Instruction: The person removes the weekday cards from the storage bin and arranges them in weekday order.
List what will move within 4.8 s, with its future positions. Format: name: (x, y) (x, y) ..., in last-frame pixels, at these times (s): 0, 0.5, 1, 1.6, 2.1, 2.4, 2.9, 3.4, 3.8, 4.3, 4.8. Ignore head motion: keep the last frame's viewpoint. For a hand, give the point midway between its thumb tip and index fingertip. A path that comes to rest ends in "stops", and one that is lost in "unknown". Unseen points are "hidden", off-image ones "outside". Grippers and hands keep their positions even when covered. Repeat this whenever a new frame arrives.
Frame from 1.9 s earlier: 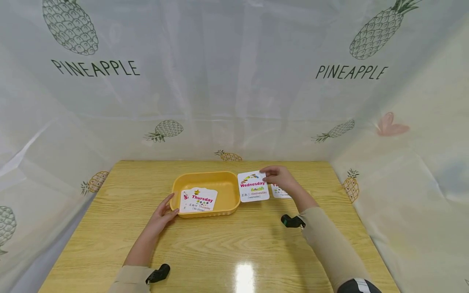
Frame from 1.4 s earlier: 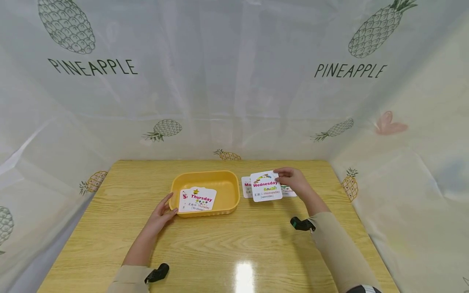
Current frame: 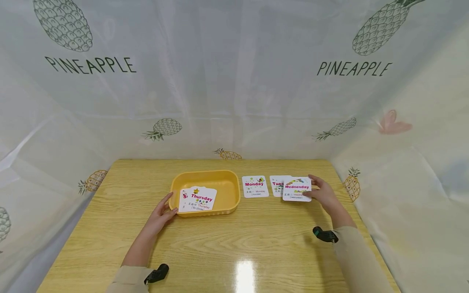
Wednesday card: (297, 189) (304, 186) (309, 184) stops
right hand: (309, 184) (316, 183) (322, 181) (322, 184) (323, 186) (323, 187) (322, 188) (322, 189) (321, 190) (319, 186) (305, 186)

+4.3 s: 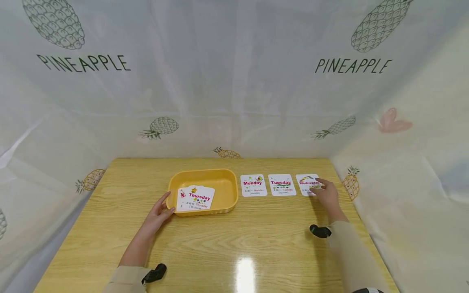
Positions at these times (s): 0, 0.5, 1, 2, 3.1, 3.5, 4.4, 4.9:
right hand: (317, 185) (303, 185) (279, 185) (235, 189) (208, 194) (206, 196) (205, 196) (206, 192)

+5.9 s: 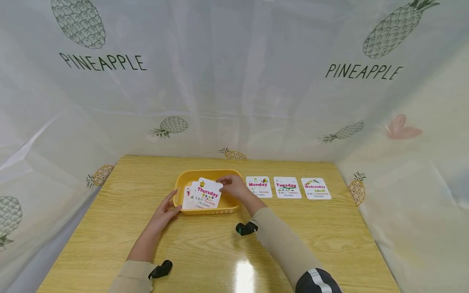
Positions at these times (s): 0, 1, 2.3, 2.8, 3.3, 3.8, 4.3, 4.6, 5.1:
Thursday card: (207, 192) (225, 195) (256, 210) (264, 215) stops
right hand: (217, 187) (238, 184) (268, 200) (275, 205) (274, 205) (274, 207) stops

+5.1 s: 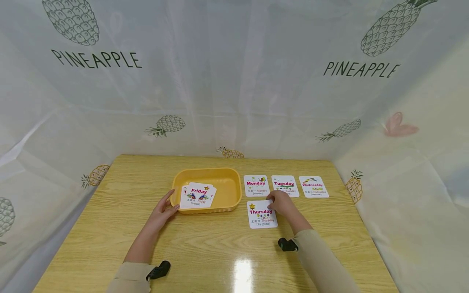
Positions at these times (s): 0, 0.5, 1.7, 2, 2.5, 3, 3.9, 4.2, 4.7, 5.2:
right hand: (269, 207) (270, 207) (266, 196) (252, 192) (228, 190) (212, 192) (205, 194) (205, 195) (206, 195) (208, 192)

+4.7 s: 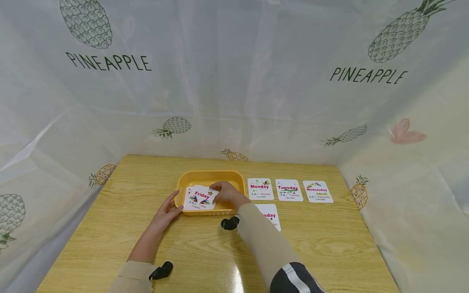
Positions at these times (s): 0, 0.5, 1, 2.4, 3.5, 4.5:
Friday card: (202, 197) (203, 195) (204, 194) (215, 193) (238, 195) (264, 208)
Saturday card: hidden hidden hidden (205, 188) (213, 195) (213, 195)
right hand: (210, 197) (212, 194) (214, 191) (224, 181) (251, 183) (279, 198)

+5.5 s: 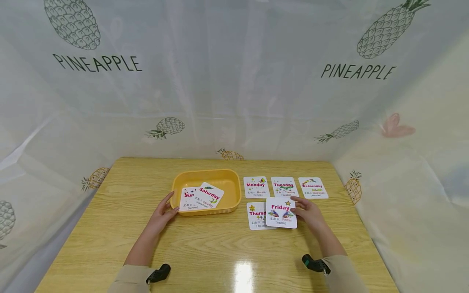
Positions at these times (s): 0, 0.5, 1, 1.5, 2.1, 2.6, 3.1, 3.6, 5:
Friday card: (281, 212) (289, 214) (292, 214) (293, 214) (292, 214) (292, 214) (292, 214) (295, 212) (295, 212)
right hand: (294, 206) (302, 206) (304, 207) (304, 208) (303, 208) (303, 209) (303, 209) (297, 201) (227, 187)

